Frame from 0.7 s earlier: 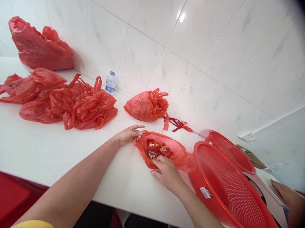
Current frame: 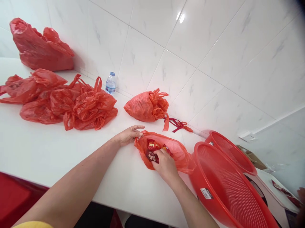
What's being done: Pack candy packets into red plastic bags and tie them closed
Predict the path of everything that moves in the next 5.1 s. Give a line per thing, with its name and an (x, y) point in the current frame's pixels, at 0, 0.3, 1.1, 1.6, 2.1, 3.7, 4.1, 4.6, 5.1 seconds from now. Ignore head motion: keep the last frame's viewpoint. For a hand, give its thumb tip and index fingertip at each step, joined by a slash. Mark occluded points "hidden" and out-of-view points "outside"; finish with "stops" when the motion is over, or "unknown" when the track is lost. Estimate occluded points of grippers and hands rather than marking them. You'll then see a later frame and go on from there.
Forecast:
red plastic bag with candy packets: (162, 151) (162, 151) (162, 151) (160, 151) (165, 150) (162, 149) (177, 140) (159, 141) (158, 147)
right hand: (155, 160)/(153, 155) (158, 162)/(159, 159) (159, 152)/(153, 145) (157, 146)/(155, 139) (178, 178)/(176, 167) (176, 155)/(176, 149) (208, 135)/(202, 133) (186, 145)/(180, 137) (173, 142)/(168, 138)

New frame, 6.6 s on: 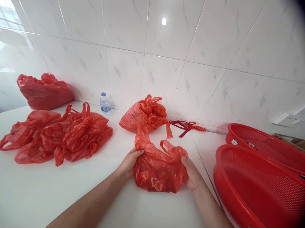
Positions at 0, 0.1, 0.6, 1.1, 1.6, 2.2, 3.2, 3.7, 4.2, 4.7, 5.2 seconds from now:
red plastic bag with candy packets: (159, 168) (158, 170) (160, 173) (159, 173) (158, 175) (157, 182) (157, 182) (157, 182) (156, 183) (159, 188) (155, 185)
left hand: (145, 151)/(146, 149) (146, 151)/(146, 150) (147, 152)/(151, 151) (145, 149)/(148, 148) (144, 148)/(144, 155) (147, 150)/(144, 159) (147, 150)/(144, 159) (147, 150)/(144, 159) (154, 156)/(149, 162) (166, 168)/(160, 150) (156, 154)/(158, 154)
right hand: (181, 156)/(171, 150) (174, 157)/(168, 153) (177, 157)/(176, 155) (187, 152)/(179, 160) (177, 158)/(179, 155) (175, 153)/(165, 151) (168, 166)/(167, 148) (168, 160)/(171, 158) (162, 153)/(157, 148) (162, 153)/(162, 159) (162, 158)/(155, 154)

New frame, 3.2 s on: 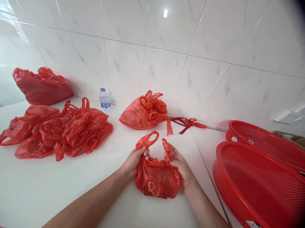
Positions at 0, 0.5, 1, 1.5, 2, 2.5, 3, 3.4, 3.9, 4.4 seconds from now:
red plastic bag with candy packets: (158, 177) (158, 177) (157, 178) (159, 183) (155, 180) (159, 182) (162, 174) (171, 165) (167, 184) (74, 107)
left hand: (147, 146)/(144, 155) (148, 147)/(145, 155) (155, 152)/(150, 158) (167, 163)/(161, 146) (157, 150)/(159, 150) (162, 158)/(169, 152) (156, 158)/(164, 150) (158, 165)/(163, 167) (166, 180)/(175, 164) (60, 103)/(51, 89)
right hand: (168, 162)/(168, 144) (169, 156)/(172, 154) (163, 149)/(158, 145) (162, 149)/(163, 155) (163, 154)/(156, 150) (163, 158)/(161, 159) (178, 151)/(177, 147) (190, 150)/(187, 146) (161, 163)/(161, 160) (163, 159)/(162, 157)

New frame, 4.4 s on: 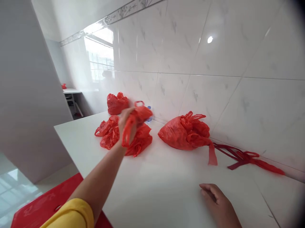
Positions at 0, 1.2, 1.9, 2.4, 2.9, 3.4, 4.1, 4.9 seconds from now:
empty red plastic bag: hidden hidden (210, 145) (206, 148) (228, 152) (233, 167) (191, 169) (198, 186)
left hand: (132, 116)/(130, 108) (205, 128)/(214, 119) (196, 138)/(200, 141) (200, 151)/(206, 140) (196, 141)/(199, 134) (214, 171)/(216, 152) (178, 158)/(179, 155) (178, 161)/(179, 151)
right hand: (203, 191)/(201, 188) (204, 176)/(199, 175) (214, 163)/(219, 154) (208, 151)/(206, 146) (234, 155)/(228, 152) (241, 163)/(228, 162) (242, 180)/(234, 184) (201, 191)/(199, 189)

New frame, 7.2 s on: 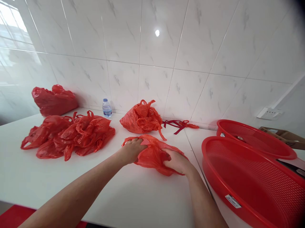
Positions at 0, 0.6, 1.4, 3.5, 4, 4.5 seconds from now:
empty red plastic bag: (155, 154) (153, 164) (155, 160) (154, 152) stops
large red plastic basket: (251, 181) (251, 181) (251, 181) hidden (239, 181) (239, 181)
smaller red plastic basket: (254, 139) (254, 139) (254, 139) (254, 139) (244, 139) (234, 139)
left hand: (134, 159)/(148, 147) (135, 185)/(149, 176) (139, 162)/(146, 147) (150, 169)/(157, 163) (151, 171)/(157, 164) (151, 171)/(158, 162)
right hand: (165, 161)/(160, 151) (159, 162)/(162, 152) (172, 147)/(169, 148) unknown

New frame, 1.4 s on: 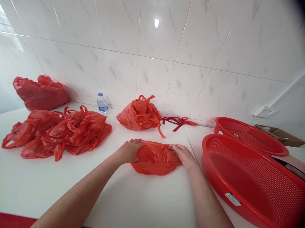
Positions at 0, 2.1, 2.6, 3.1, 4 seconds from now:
empty red plastic bag: (155, 158) (153, 150) (154, 150) (155, 150) (143, 143)
large red plastic basket: (251, 179) hidden (241, 180) (241, 180) (291, 200)
smaller red plastic basket: (250, 137) (250, 137) (241, 137) (233, 137) (192, 137)
left hand: (138, 160)/(146, 145) (149, 168)/(157, 161) (150, 170)/(157, 162) (151, 170)/(158, 160) (143, 156)/(147, 155)

